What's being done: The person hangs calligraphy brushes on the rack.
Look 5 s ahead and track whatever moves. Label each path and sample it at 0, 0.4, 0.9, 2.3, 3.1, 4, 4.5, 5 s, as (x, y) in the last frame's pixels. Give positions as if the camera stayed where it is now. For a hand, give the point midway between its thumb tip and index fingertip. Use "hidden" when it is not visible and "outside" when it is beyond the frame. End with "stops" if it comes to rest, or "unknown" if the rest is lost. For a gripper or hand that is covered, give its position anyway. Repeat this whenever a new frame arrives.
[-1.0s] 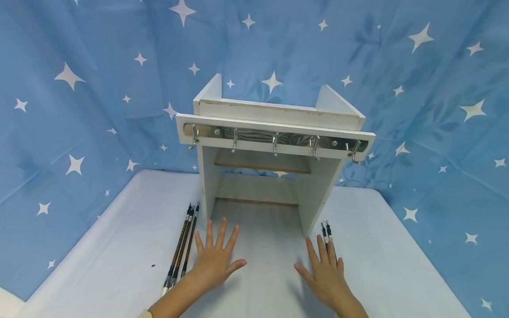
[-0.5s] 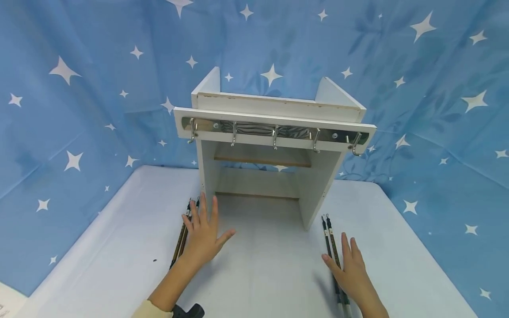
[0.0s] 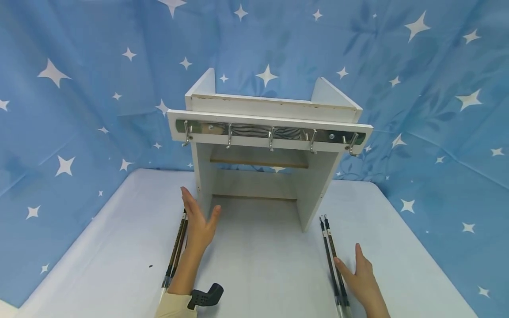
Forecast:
dark brown calligraphy brush with gold lettering: (336, 263) (336, 263) (336, 263) (326, 248) (336, 218) (340, 214) stops
right hand: (351, 252) (349, 259) (347, 264) (341, 271) (348, 250) (352, 244) stops

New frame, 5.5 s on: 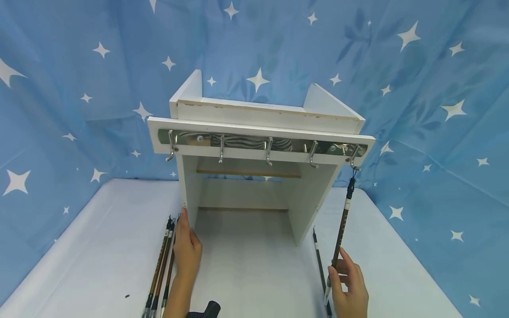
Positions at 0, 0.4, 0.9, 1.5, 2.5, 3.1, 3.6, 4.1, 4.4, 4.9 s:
dark brown calligraphy brush with gold lettering: (340, 235) (340, 232) (337, 231) (334, 226) (325, 214) stops
black calligraphy brush: (322, 276) (322, 276) (322, 276) (322, 276) (322, 276) (325, 273) (333, 254) (338, 244) (341, 240) (330, 239)
right hand: (341, 260) (336, 261) (332, 263) (330, 264) (328, 285) (332, 287) (338, 271) (341, 263) (342, 263) (332, 265)

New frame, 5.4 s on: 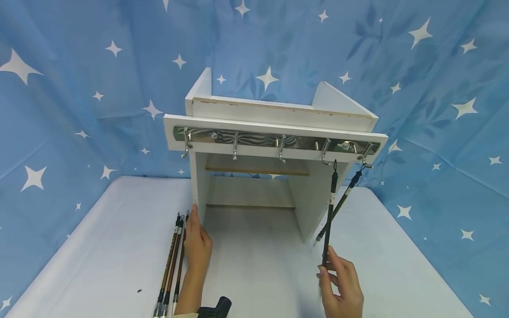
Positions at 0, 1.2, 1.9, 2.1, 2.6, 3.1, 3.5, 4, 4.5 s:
black calligraphy brush: (328, 232) (326, 224) (320, 222) (320, 222) (316, 223) (316, 224) (314, 224) (311, 218) (309, 213)
right hand: (330, 257) (331, 255) (324, 252) (322, 252) (320, 254) (319, 253) (316, 249) (308, 237) (303, 237)

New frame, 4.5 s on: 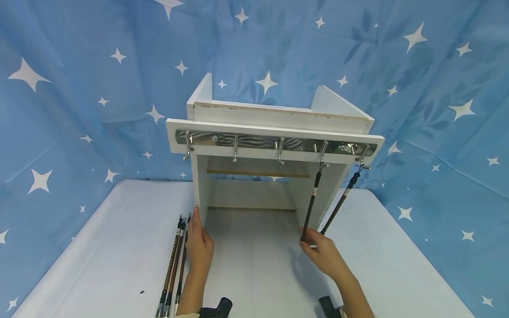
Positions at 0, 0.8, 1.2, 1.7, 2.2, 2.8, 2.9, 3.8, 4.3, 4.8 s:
brown calligraphy brush with gold lettering: (169, 268) (169, 268) (169, 268) (169, 268) (169, 268) (169, 268) (169, 268) (171, 268) (171, 263) (163, 248)
left hand: (202, 219) (202, 219) (203, 219) (202, 217) (206, 219) (183, 229) (179, 231) (178, 250) (180, 243) (173, 223)
right hand: (304, 238) (365, 216) (339, 219) (317, 224) (315, 228) (320, 223) stops

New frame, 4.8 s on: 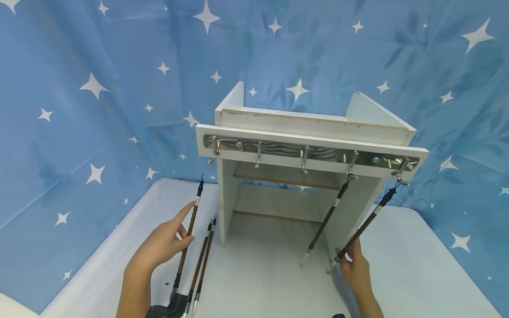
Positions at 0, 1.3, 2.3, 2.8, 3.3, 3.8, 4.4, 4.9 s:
brown calligraphy brush with gold lettering: (186, 245) (182, 231) (183, 230) (187, 229) (186, 229) (186, 229) (189, 228) (206, 222)
left hand: (198, 222) (192, 219) (195, 217) (196, 215) (197, 216) (196, 215) (199, 215) (213, 212)

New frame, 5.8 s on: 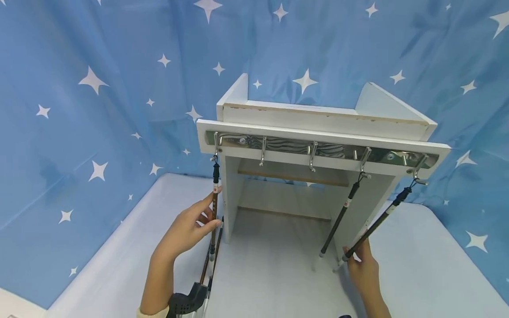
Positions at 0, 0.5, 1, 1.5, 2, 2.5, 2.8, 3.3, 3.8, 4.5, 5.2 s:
brown calligraphy brush with gold lettering: (214, 218) (218, 210) (217, 209) (221, 210) (220, 208) stops
reddish-brown calligraphy brush: (205, 267) (205, 267) (205, 267) (205, 267) (205, 267) (205, 267) (205, 267) (205, 267) (205, 267) (213, 264) (200, 246)
left hand: (222, 206) (225, 204) (226, 199) (229, 201) (229, 201) (229, 205) (225, 205) (215, 212) (213, 237) (217, 240) (206, 209)

